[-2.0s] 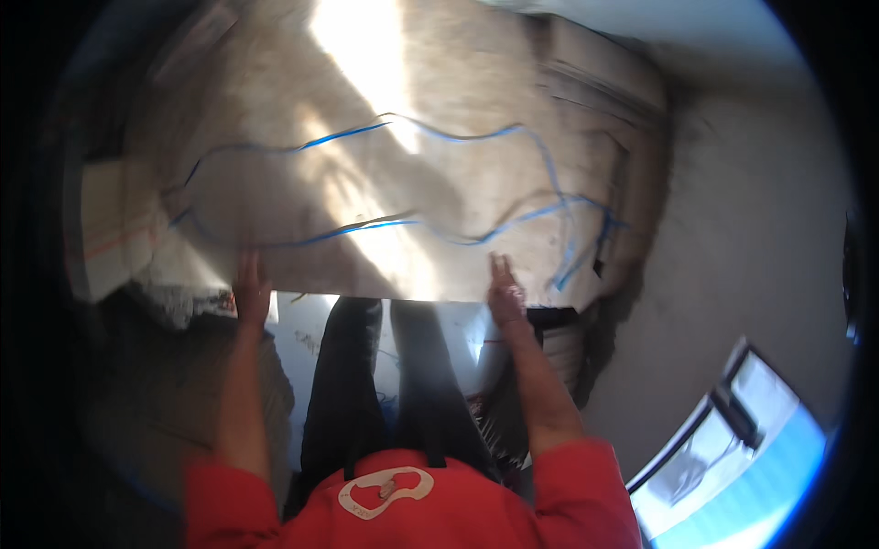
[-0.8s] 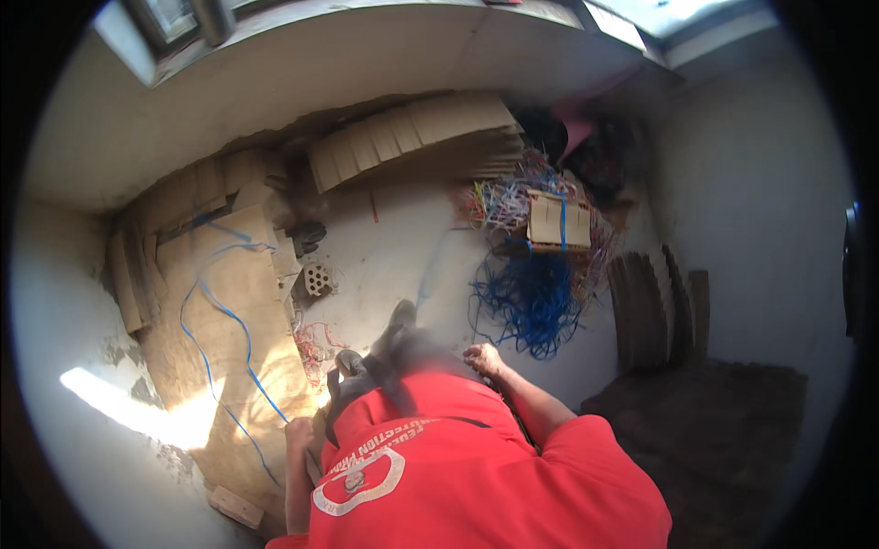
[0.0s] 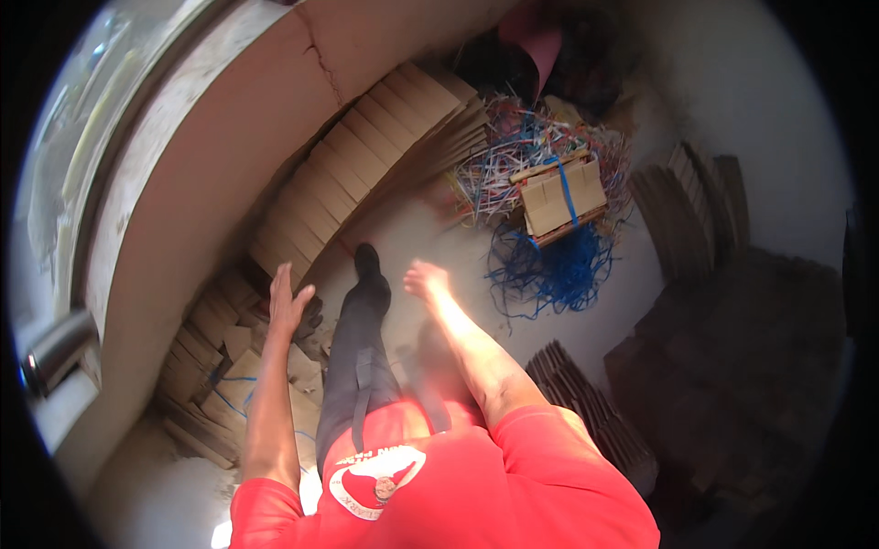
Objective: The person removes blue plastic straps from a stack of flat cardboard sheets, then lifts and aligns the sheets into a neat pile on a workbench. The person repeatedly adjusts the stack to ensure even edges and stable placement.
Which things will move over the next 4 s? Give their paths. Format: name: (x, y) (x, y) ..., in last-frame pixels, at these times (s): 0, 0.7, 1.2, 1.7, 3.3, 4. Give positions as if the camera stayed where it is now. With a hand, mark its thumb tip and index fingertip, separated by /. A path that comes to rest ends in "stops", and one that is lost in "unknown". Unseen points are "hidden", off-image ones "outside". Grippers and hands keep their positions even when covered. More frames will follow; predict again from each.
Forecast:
stack of flat brown cardboard sheets: (368, 158) (362, 170) (368, 174) (372, 178) (419, 261) (291, 474)
left hand: (310, 291)/(287, 264) (340, 165)/(331, 140) (337, 156)/(325, 136) (330, 147)/(319, 133) (368, 394)/(306, 371) (391, 533)/(378, 534)
right hand: (413, 260)/(411, 264) (423, 192)/(409, 187) (414, 188)/(405, 187) (421, 203)/(409, 200) (421, 224)/(408, 228) (281, 435)/(286, 431)

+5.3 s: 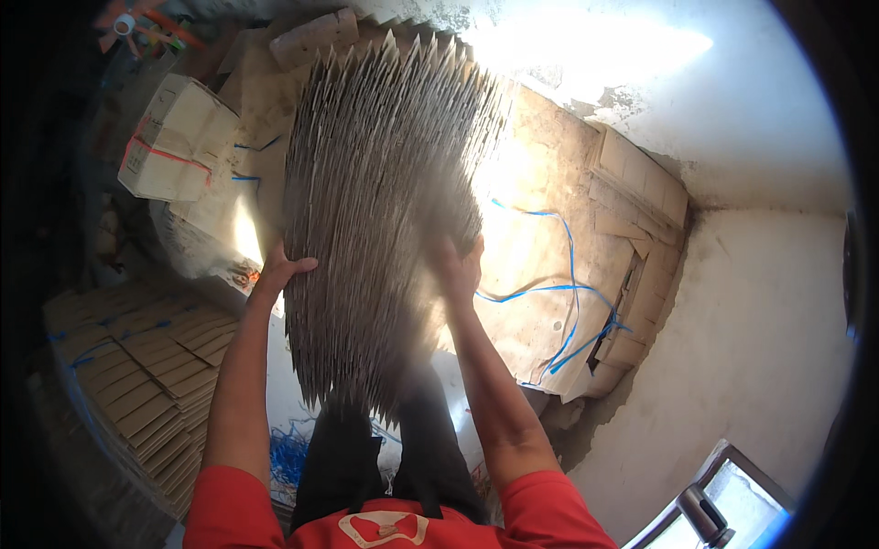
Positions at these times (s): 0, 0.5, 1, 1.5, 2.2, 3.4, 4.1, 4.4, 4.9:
stack of flat brown cardboard sheets: (382, 220) (377, 212) (372, 202) (373, 196) (369, 199) (395, 183) (389, 182) (381, 184) (375, 182)
left hand: (318, 260)/(302, 227) (318, 267)/(304, 231) (321, 262)/(308, 228) (306, 264)/(266, 226) (306, 249)/(253, 213) (322, 201)/(288, 152) (321, 223)/(283, 155) (305, 219)/(272, 152) (308, 215)/(276, 149)
right hand: (446, 239)/(482, 234) (445, 240)/(482, 242) (432, 237)/(476, 215) (321, 239)/(317, 194) (329, 238)/(331, 214) (333, 223)/(324, 194) (349, 217)/(341, 184) (358, 213)/(346, 185) (372, 217)/(356, 179)

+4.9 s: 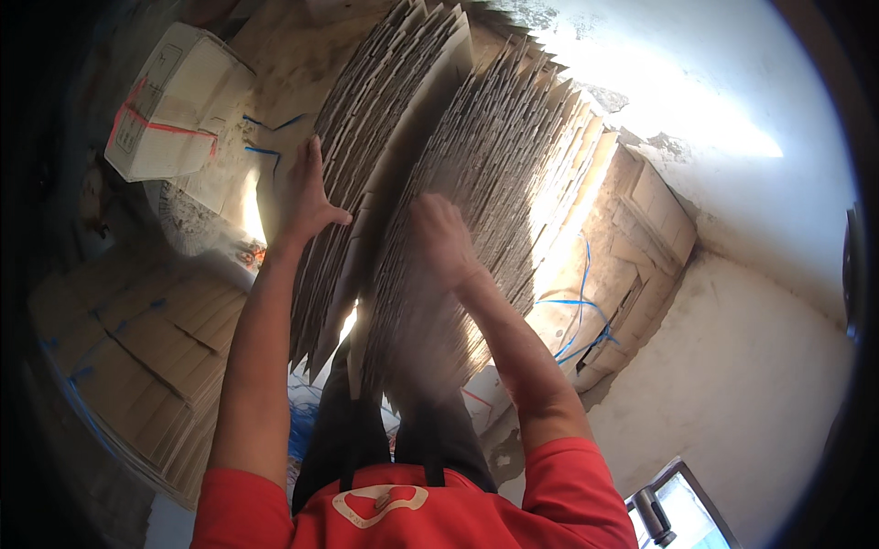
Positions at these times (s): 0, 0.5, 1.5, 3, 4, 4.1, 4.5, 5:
stack of flat brown cardboard sheets: (433, 195) (428, 202) (429, 203) (428, 203) (451, 204) (450, 202) (458, 201) (459, 200)
left hand: (348, 216)/(315, 135) (346, 214)/(313, 135) (346, 214)/(314, 134) (362, 216)/(330, 145) (389, 225)/(350, 155) (388, 224)/(350, 153) (375, 221)/(341, 148) (382, 228)/(344, 149)
right hand: (424, 231)/(413, 190) (423, 222)/(411, 191) (414, 202)/(406, 201) (428, 186)/(410, 173) (440, 193)/(440, 170) (460, 215)/(467, 183) (395, 250)/(398, 216) (398, 248)/(398, 215)

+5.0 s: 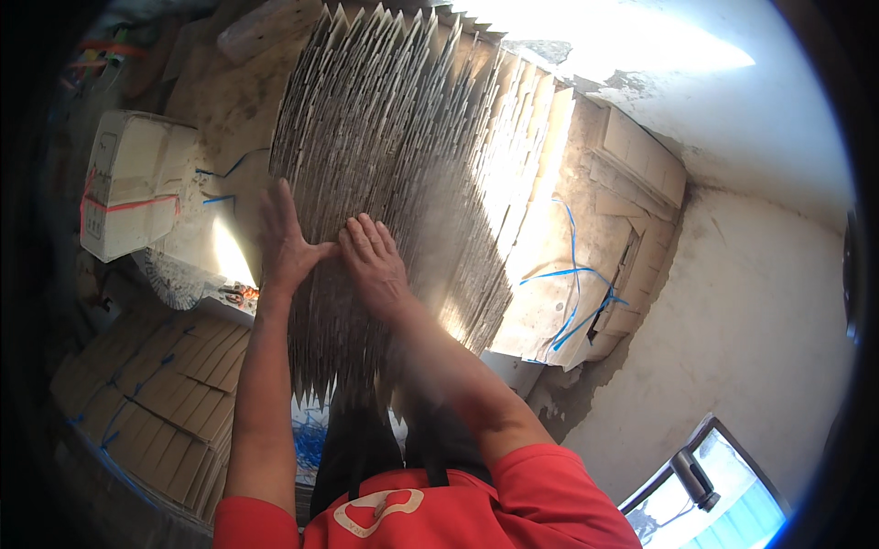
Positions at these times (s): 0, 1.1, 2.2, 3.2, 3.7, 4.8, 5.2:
stack of flat brown cardboard sheets: (405, 199) (398, 199) (418, 199) (379, 197) (391, 197) (409, 197) (404, 203)
left hand: (338, 245)/(279, 181) (302, 226)/(251, 185) (328, 227)/(287, 185) (322, 240)/(279, 199) (360, 245)/(301, 180) (330, 233)/(275, 171) (333, 235)/(274, 172)
right hand: (356, 263)/(346, 231) (325, 227)/(346, 208) (504, 279)/(533, 263) (432, 269)/(462, 243) (434, 266)/(481, 246) (360, 232)/(364, 200) (413, 251)/(440, 218)

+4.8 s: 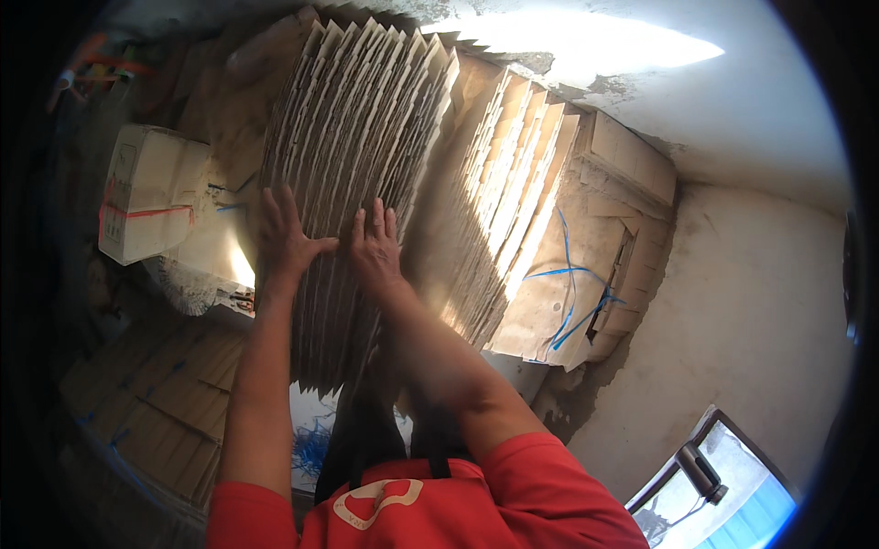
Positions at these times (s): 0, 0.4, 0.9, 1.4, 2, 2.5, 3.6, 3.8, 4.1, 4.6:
right hand: (362, 239)/(364, 210) (411, 255)/(435, 225) (413, 263)/(451, 228) (421, 244)/(446, 200) (406, 227)/(439, 190) (427, 253)/(470, 224) (434, 252)/(478, 216) (439, 245)/(481, 202) (434, 226)/(471, 182) (411, 222)/(453, 184)

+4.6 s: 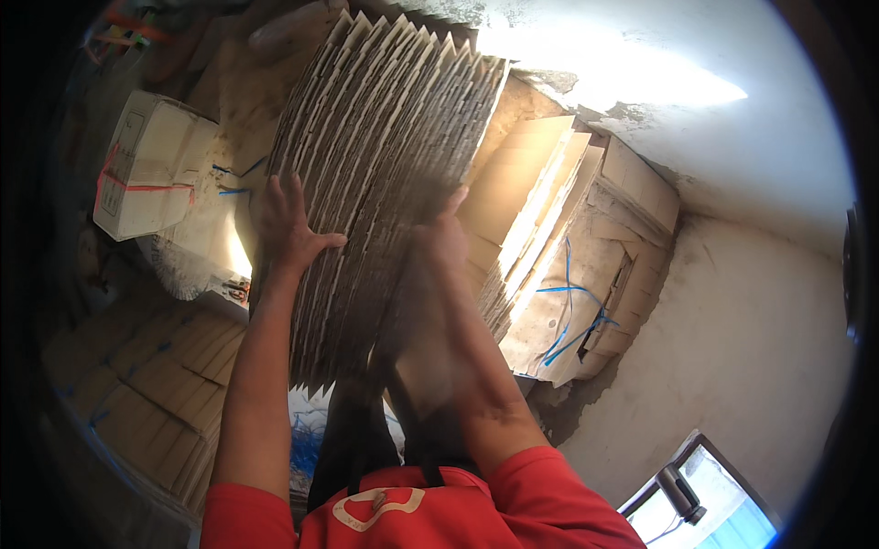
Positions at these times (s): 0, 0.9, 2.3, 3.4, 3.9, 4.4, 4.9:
stack of flat brown cardboard sheets: (405, 213) (384, 201) (398, 209) (384, 206) (400, 215) (392, 222) (400, 223)
left hand: (339, 239)/(293, 172) (337, 238)/(289, 173) (335, 238)/(287, 173) (319, 218)/(262, 173) (346, 222)/(310, 186) (340, 217)/(311, 180) (344, 218)/(307, 177)
right hand: (424, 226)/(470, 192) (429, 253)/(483, 218) (469, 260)/(493, 237) (470, 242)/(476, 230) (480, 242)/(473, 232) (473, 231)/(492, 225) (452, 275)/(472, 241)

